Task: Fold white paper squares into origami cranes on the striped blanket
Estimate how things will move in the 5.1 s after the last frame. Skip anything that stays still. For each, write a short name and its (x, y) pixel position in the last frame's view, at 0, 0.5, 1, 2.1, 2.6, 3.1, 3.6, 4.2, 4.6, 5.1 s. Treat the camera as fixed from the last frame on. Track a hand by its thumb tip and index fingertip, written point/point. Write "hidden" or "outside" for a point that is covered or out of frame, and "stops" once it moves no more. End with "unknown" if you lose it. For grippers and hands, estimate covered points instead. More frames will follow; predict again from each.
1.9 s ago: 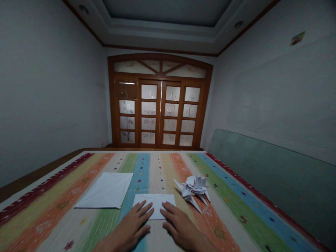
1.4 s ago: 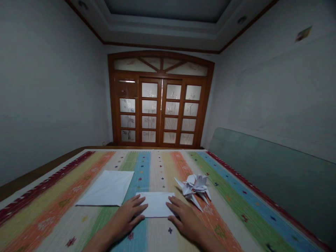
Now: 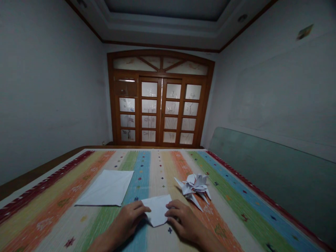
left hand: (143, 213)/(151, 213) (144, 211)/(149, 211) (148, 222)/(152, 208) (147, 208)/(150, 196) (148, 218)/(155, 214) (144, 221)/(159, 210) (146, 219)/(157, 204) (149, 224)/(159, 208) (153, 229)/(159, 211) (151, 223)/(159, 214)
right hand: (170, 220)/(165, 218) (172, 225)/(165, 216) (172, 228)/(165, 216) (172, 205)/(171, 189) (174, 211)/(168, 198) (174, 214)/(165, 207) (172, 224)/(161, 217) (169, 224)/(162, 218) (168, 220)/(163, 218) (170, 217)/(165, 219)

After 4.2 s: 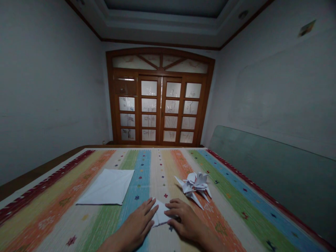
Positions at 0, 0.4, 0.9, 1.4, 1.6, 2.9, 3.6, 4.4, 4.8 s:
folded white paper square: (160, 213) (160, 212) (160, 212) (159, 213) (158, 217) (155, 227) (155, 228) (158, 222) (158, 222)
left hand: (150, 222)/(160, 207) (154, 227)/(159, 209) (152, 221)/(160, 213) (148, 219)/(159, 213) (144, 216)/(157, 209) (142, 219)/(154, 215) (139, 224)/(149, 218) (148, 218)/(152, 214) (147, 214)/(152, 215)
right hand: (170, 222)/(163, 216) (169, 218)/(164, 216) (171, 215)/(166, 217) (166, 218)/(162, 220) (165, 216)/(162, 211) (172, 233)/(156, 216) (170, 232)/(158, 218) (171, 215)/(165, 214) (170, 214)/(165, 214)

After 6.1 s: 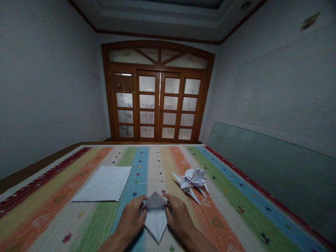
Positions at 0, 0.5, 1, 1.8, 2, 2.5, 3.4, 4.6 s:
folded white paper square: (156, 218) (155, 218) (155, 216) (150, 221) (150, 222) (154, 224) (156, 230) (156, 232)
left hand: (143, 209)/(151, 202) (143, 208)/(150, 202) (147, 203)/(150, 197) (147, 205)/(146, 209) (148, 206)/(147, 210) (151, 210)/(147, 215) (154, 214)/(158, 209) (158, 216)/(161, 214)
right hand: (169, 208)/(162, 196) (167, 208)/(161, 192) (168, 199)/(162, 193) (161, 218)/(156, 209) (160, 217)/(157, 209) (162, 215)/(161, 211) (162, 216)/(160, 216) (163, 219)/(160, 220)

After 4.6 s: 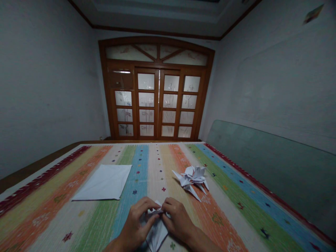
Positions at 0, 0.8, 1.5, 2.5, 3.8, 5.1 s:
folded white paper square: (157, 230) (156, 229) (155, 227) (155, 228) (161, 207) (160, 208)
left hand: (159, 214)/(162, 211) (158, 210)/(159, 215) (149, 233)/(158, 224) (152, 242)/(164, 222) (149, 213)/(149, 215) (146, 212)/(148, 213)
right hand: (164, 216)/(161, 217) (163, 215)/(158, 214) (163, 223)/(157, 217) (161, 231)/(156, 219) (173, 212)/(170, 208) (168, 215)/(162, 201)

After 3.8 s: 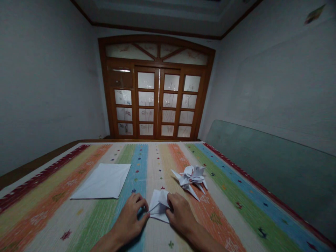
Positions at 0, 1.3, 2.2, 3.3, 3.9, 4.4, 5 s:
left hand: (148, 212)/(148, 214) (144, 211)/(146, 212) (148, 210)/(155, 212) (142, 216)/(153, 214) (139, 213)/(150, 212) (149, 217)/(158, 210) (146, 203)/(150, 205)
right hand: (171, 211)/(168, 207) (166, 214)/(161, 201) (161, 211)/(157, 207) (158, 220)/(157, 198) (159, 218)/(157, 198) (170, 213)/(161, 195) (169, 217)/(159, 203)

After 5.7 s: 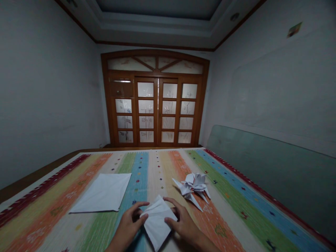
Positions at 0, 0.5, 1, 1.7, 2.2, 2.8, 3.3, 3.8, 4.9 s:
folded white paper square: (158, 222) (159, 231) (158, 237) (158, 238) (157, 238) (158, 236) (160, 237) (160, 235) (158, 230)
left hand: (149, 213)/(150, 205) (147, 223)/(151, 218) (148, 224)/(152, 221) (144, 227)/(155, 230) unknown
right hand: (165, 222)/(162, 200) (168, 219)/(167, 219) (169, 223)/(164, 222) (168, 230)/(160, 230) (170, 230)/(160, 229) (168, 229)/(158, 213) (168, 223)/(161, 209) (168, 222)/(160, 208) (168, 222)/(162, 206)

